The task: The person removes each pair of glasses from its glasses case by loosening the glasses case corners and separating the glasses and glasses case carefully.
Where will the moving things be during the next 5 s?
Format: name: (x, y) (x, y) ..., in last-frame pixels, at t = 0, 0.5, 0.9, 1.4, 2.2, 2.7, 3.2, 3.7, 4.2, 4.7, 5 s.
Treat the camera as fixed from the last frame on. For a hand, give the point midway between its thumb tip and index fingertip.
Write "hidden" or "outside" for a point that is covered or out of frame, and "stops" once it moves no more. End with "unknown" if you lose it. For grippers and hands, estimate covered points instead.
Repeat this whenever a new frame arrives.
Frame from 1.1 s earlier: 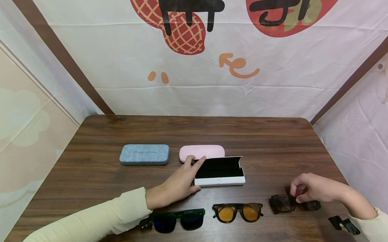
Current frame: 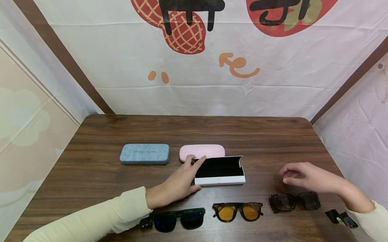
right hand: (273, 178) (263, 167) (257, 159) unknown

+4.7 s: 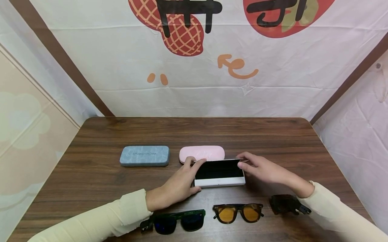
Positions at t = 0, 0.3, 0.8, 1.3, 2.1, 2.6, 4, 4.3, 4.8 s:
right hand: (229, 161) (229, 159) (227, 159) (227, 162) (228, 168) (229, 171) (229, 175) (228, 174) (231, 173)

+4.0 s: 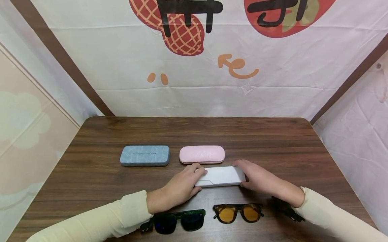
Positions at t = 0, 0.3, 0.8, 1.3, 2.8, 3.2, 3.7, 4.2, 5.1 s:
white glasses case: (219, 177) (220, 176) (223, 176) (232, 169) (259, 152) (265, 150) (267, 152) stops
left hand: (197, 180) (197, 180) (200, 179) (208, 174) (235, 154) (240, 154) (244, 154) stops
right hand: (229, 174) (228, 174) (231, 173) (241, 166) (265, 150) (269, 148) (273, 149) (272, 152) (271, 152)

